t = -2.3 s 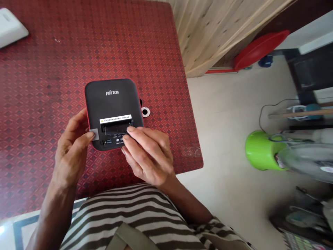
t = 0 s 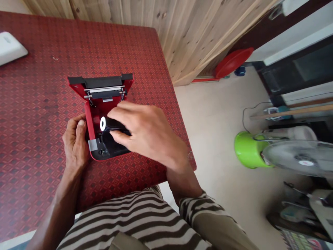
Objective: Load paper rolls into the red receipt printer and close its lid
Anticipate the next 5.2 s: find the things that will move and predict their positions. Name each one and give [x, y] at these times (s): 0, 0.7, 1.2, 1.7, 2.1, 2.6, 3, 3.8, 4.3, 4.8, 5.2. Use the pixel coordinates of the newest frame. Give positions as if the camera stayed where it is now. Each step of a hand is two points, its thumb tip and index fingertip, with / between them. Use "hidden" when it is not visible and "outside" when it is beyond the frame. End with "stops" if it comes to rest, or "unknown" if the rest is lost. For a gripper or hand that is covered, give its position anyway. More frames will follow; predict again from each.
red and black receipt printer with hinged lid: [106, 119] [109, 120] [109, 119] [109, 119] [110, 116] [109, 117] [109, 119] [112, 124] stops
black paper roll with white end: [113, 125] [136, 95] stops
black paper roll with white end: [139, 122] [139, 122] [139, 121] [144, 155] [104, 122] [105, 121] [111, 122] stops
left hand: [83, 121]/[89, 116] [83, 121]/[89, 117] [83, 121]/[89, 116] [86, 123]/[89, 118] [86, 124]/[90, 119] [85, 125]/[90, 119] [82, 123]/[88, 118] [93, 116]/[82, 93] [98, 129]/[92, 107] [92, 126]/[94, 112] [92, 141]/[92, 125]
right hand: [114, 126]/[108, 119] [133, 99]/[136, 91] [139, 128]/[137, 117] [147, 162]/[134, 138] [113, 120]/[109, 122] [112, 118]/[106, 122] [122, 139]/[114, 140] [125, 146]/[119, 144] [126, 143]/[118, 142] [126, 147]/[118, 144] [142, 150]/[140, 144]

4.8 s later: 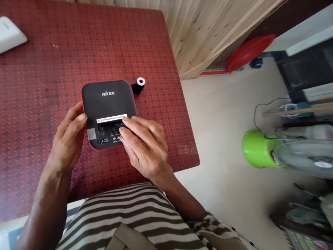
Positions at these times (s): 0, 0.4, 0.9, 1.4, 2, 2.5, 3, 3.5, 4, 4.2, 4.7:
black paper roll with white end: [139, 85] [139, 85] [139, 85] [139, 85] [139, 85] [139, 85] [139, 85] [139, 85] [139, 85] [137, 85] [118, 115]
black paper roll with white end: [110, 111] [110, 111] [110, 111] [110, 111] [110, 111] [106, 111] [102, 111] [145, 119] stops
left hand: [90, 115]/[93, 101] [90, 130]/[90, 114] [94, 133]/[92, 114] [95, 132]/[93, 111] [89, 130]/[89, 114] [76, 111]/[86, 105] [91, 116]/[90, 101] [92, 114]/[90, 99] unknown
right hand: [125, 137]/[116, 133] [142, 141]/[139, 134] [140, 140]/[139, 129] [140, 140]/[139, 129] [138, 127]/[134, 119] unknown

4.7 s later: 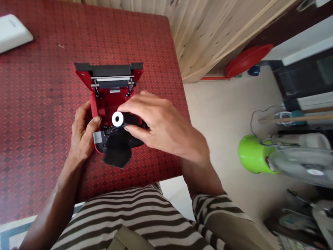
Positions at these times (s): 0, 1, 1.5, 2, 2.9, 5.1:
red and black receipt printer with hinged lid: [115, 111] [115, 112] [115, 113] [115, 113] [115, 118] [116, 111]
black paper roll with white end: [125, 119] [115, 114] [115, 114] [115, 114] hidden hidden
right hand: [129, 123]/[120, 120] [122, 129]/[101, 124] [123, 137]/[120, 133] [124, 137]/[118, 136] [125, 138]/[119, 138] unknown

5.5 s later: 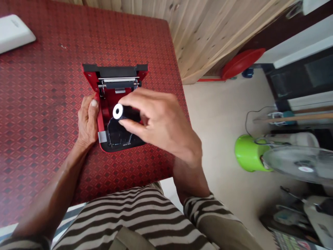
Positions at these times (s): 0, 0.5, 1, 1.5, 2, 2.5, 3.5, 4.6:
red and black receipt printer with hinged lid: [121, 111] [120, 112] [121, 112] [121, 112] [120, 111] [121, 111] [119, 112] [124, 118]
black paper roll with white end: [126, 112] [158, 83] [151, 92] stops
black paper roll with white end: [156, 122] [156, 122] [156, 122] [166, 119] [118, 116] [116, 114] [122, 116] [122, 116]
left hand: [96, 101]/[99, 112] [96, 100]/[95, 115] [97, 101]/[93, 116] [97, 102]/[93, 117] [95, 101]/[98, 113] [95, 102]/[100, 113] [66, 46]/[95, 72] [110, 119]/[106, 100]
right hand: [124, 116]/[119, 107] [156, 83]/[160, 81] [159, 106]/[162, 98] [159, 125]/[160, 113] [123, 116]/[116, 115] [117, 111]/[114, 114] [132, 135]/[124, 134] [136, 136]/[130, 134]

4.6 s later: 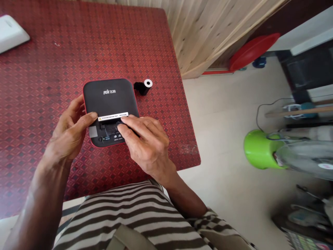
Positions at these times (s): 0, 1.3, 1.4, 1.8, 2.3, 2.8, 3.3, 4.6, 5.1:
red and black receipt printer with hinged lid: [111, 112] [112, 111] [112, 108] [109, 106] stops
black paper roll with white end: [146, 87] [146, 87] [146, 87] [146, 87] [146, 87] [146, 87] [146, 87] [114, 109] [113, 109]
black paper roll with white end: [111, 110] [111, 110] [111, 110] [111, 110] [107, 108] [153, 101] [148, 115] hidden hidden
left hand: [99, 114]/[96, 95] [95, 131]/[92, 112] [95, 131]/[92, 112] [78, 116]/[80, 105] [89, 115]/[91, 102] stops
right hand: [124, 130]/[119, 128] [145, 133]/[139, 128] [145, 133]/[139, 127] [121, 113]/[115, 113] [103, 105]/[103, 110] [144, 113]/[149, 96] [143, 123]/[146, 113] [114, 107]/[111, 113] unknown

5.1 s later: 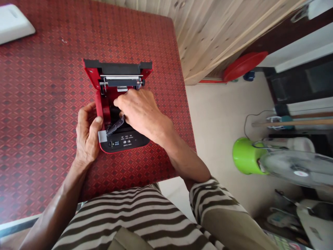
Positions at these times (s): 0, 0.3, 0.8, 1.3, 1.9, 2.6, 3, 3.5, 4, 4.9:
red and black receipt printer with hinged lid: [121, 111] [120, 110] [121, 112] [124, 117] [125, 117] [126, 116] [126, 114] [122, 112] [120, 110] [126, 111]
black paper roll with white end: [121, 113] [120, 113] [120, 113] [120, 113] [120, 113] [120, 113] [120, 113] [117, 111] [118, 113] [148, 88]
left hand: [100, 117]/[99, 105] [90, 113]/[97, 103] [90, 58]/[93, 63] [111, 115]/[107, 96] [105, 115]/[103, 99] [105, 135]/[102, 110] [105, 135]/[102, 111] [105, 136]/[100, 111] stops

